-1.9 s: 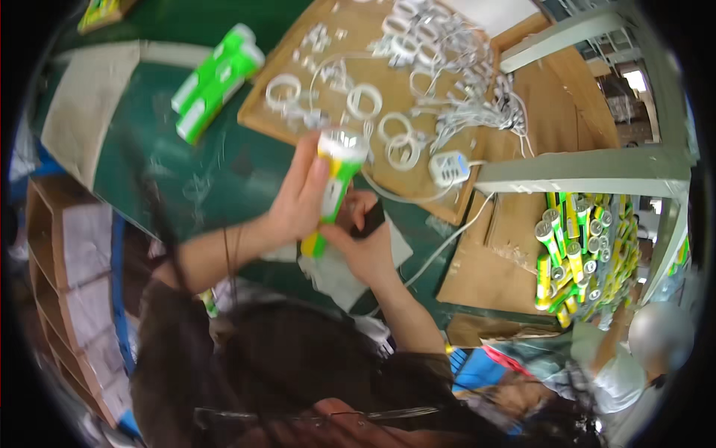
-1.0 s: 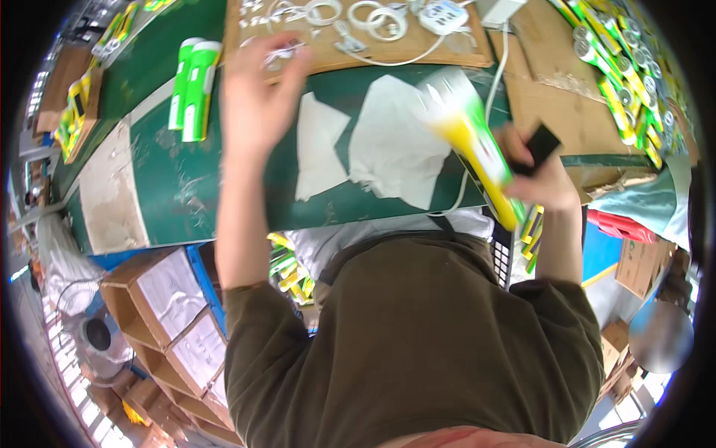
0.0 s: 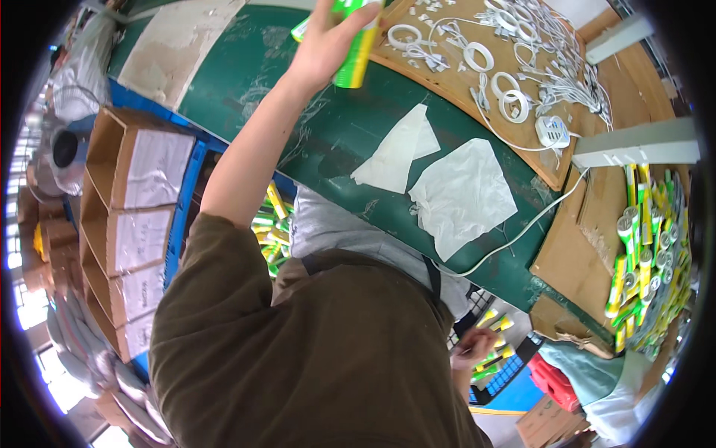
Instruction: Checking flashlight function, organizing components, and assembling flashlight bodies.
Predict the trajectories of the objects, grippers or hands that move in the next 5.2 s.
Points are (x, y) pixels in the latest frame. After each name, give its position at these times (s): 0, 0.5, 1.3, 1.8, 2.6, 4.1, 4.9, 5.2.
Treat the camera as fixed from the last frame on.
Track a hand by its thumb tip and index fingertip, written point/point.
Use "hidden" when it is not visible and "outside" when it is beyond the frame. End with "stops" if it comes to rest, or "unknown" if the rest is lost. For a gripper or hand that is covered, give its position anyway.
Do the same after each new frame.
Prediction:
green and yellow flashlight: (359, 43) (447, 88) (446, 122) (461, 113) (450, 104) (440, 111) (536, 238) (538, 237)
small black card: (514, 308) (521, 127) (491, 150) (489, 144) (487, 134) (511, 149) (540, 277) (541, 277)
left hand: (370, 5)/(359, 1) (456, 55)/(481, 77) (461, 84)/(469, 114) (475, 94)/(471, 91) (466, 79)/(471, 97) (436, 54)/(475, 93) (486, 197)/(496, 186) outside
right hand: (474, 331)/(474, 339) (494, 128)/(499, 114) (499, 140)/(489, 138) (456, 154)/(464, 148) (447, 131)/(474, 131) (484, 126)/(498, 124) (521, 255)/(529, 268) (522, 255)/(530, 270)

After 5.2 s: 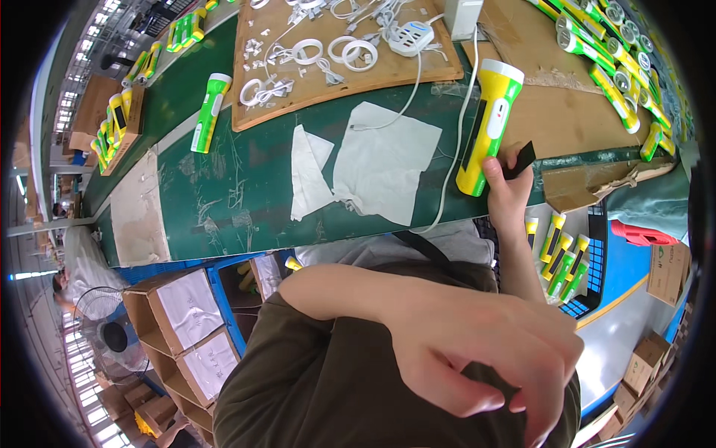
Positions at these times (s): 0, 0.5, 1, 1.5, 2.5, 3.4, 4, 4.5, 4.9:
green and yellow flashlight: (488, 129) (479, 126) (481, 126) (503, 100) (509, 110) (489, 119) (467, 114) (439, 99) (441, 106)
small black card: (520, 160) (513, 155) (515, 155) (519, 158) (528, 166) (517, 154) (500, 153) (482, 151) (483, 151)
left hand: (494, 413)/(511, 447) (488, 445)/outside outside (378, 415)/(432, 387) (204, 446)/(210, 447) (475, 164)/(476, 98) (459, 147)/(458, 93) (427, 98)/(435, 82) (430, 105)/(436, 85)
right hand: (481, 158)/(506, 163) (476, 154)/(500, 160) (479, 152)/(502, 161) (434, 120)/(439, 110) (480, 137)/(490, 133) (481, 147)/(494, 149) (472, 142)/(487, 158) (464, 146)/(481, 162) (465, 148)/(479, 163)

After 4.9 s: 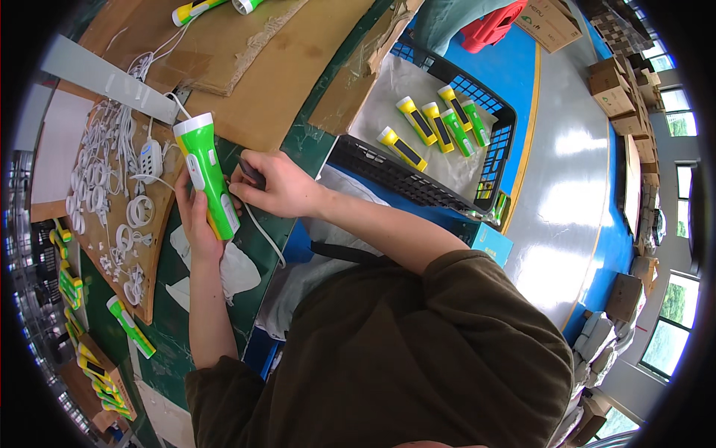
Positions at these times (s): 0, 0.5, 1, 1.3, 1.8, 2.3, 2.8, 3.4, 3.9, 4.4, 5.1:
green and yellow flashlight: (207, 176) (218, 182) (118, 205) (100, 199) (372, 187) (351, 147) (335, 164) (332, 166) (334, 169) (344, 143) (469, 169)
small black card: (252, 174) (276, 182) (511, 185) (495, 185) (494, 182) (499, 189) (495, 192) (494, 189) hidden hidden (555, 283)
black plastic crate with paper liner and flashlights: (425, 129) (425, 129) (425, 126) (421, 128) (416, 131) (427, 133) (425, 133) (424, 133) (424, 140) (439, 157) (499, 201)
left hand: (196, 190)/(192, 165) (212, 195)/(201, 170) (121, 218)/(116, 178) (132, 197)/(107, 186) (377, 211)/(367, 192) (364, 148)/(356, 146) (338, 141)/(330, 142) (327, 145)/(328, 148) (330, 147)/(330, 149) (357, 141)/(347, 144) (467, 191)/(455, 177)
right hand: (238, 190)/(260, 183) (259, 216)/(275, 189) (499, 178)/(511, 182) (485, 188)/(490, 188) (481, 188)/(481, 182) (484, 199)/(488, 193) (480, 197)/(486, 194) (482, 198)/(485, 193) (483, 203)/(486, 196) (508, 223)/(507, 216) (542, 278)/(539, 275)

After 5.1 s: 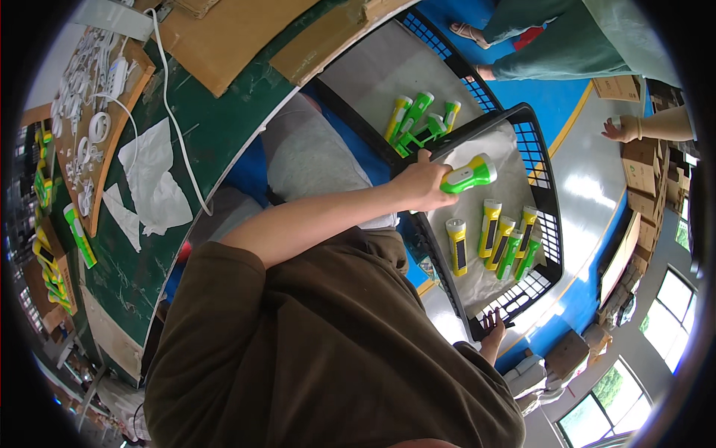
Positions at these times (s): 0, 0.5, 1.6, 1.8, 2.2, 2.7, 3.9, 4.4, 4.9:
green and yellow flashlight: (468, 176) (453, 194) (413, 135) (396, 121) (395, 99) (391, 76) (375, 88) (373, 72) (360, 80)
small black card: (507, 325) (486, 359) (487, 343) stops
black plastic crate with paper liner and flashlights: (487, 222) (478, 257) (471, 240) (471, 241) (472, 245) (475, 238) (476, 237) (472, 239) (469, 241)
left hand: (454, 200)/(449, 177) (461, 208)/(459, 189) (418, 152)/(406, 142) (389, 138)/(380, 122) (396, 124)/(389, 97) (394, 96)/(385, 88) (378, 99)/(367, 93) (377, 88)/(361, 85) (365, 93)/(346, 94)
right hand: (497, 313)/(496, 309) (477, 350)/(477, 344) (477, 337)/(476, 330) stops

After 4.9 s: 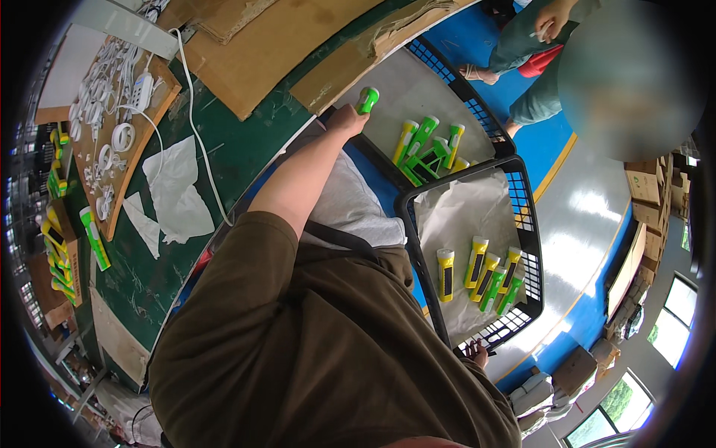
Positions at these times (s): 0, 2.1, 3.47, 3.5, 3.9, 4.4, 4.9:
green and yellow flashlight: (365, 104) (444, 146) (405, 125) (402, 123) (404, 103) hidden hidden
small black card: (490, 354) (496, 344) (490, 316) (491, 315) (495, 317) (499, 305) hidden
black plastic crate with paper liner and flashlights: (470, 255) (468, 231) (454, 218) (453, 217) (452, 221) (471, 206) (465, 176)
left hand: (369, 116)/(352, 117) (437, 166)/(435, 167) (400, 134)/(383, 132) (398, 132)/(381, 129) (410, 139)/(395, 136) (395, 138)/(394, 131) (378, 126)/(368, 100)
right hand: (480, 345)/(480, 338) (482, 338)/(483, 329) (479, 304)/(480, 298) (479, 306)/(480, 300) (483, 311)/(484, 305) (488, 298)/(492, 294) (488, 257)/(490, 258)

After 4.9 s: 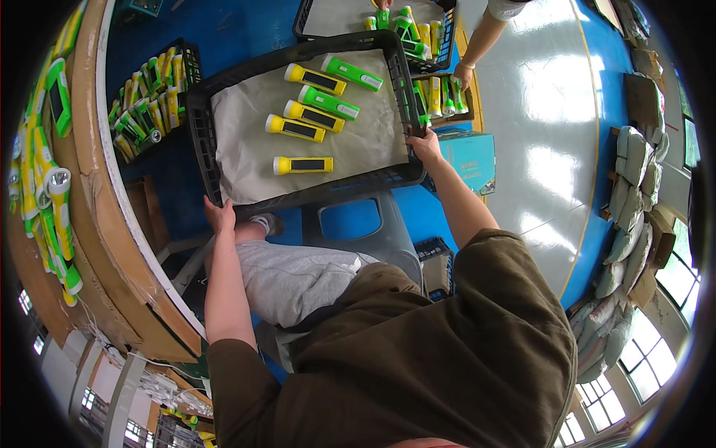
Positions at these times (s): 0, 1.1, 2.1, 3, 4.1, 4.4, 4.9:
black plastic crate with paper liner and flashlights: (308, 125) (300, 120) (295, 119) (287, 121) (226, 179) (213, 210) (257, 322)
left hand: (230, 196)/(205, 194) (235, 197)/(218, 197) (242, 199)/(229, 197) unknown
right hand: (408, 136)/(412, 131) (429, 112)/(432, 116) (402, 133)/(408, 139) (403, 133)/(408, 136) (405, 124)/(417, 126) (398, 119)/(410, 120) (366, 95)/(375, 81)

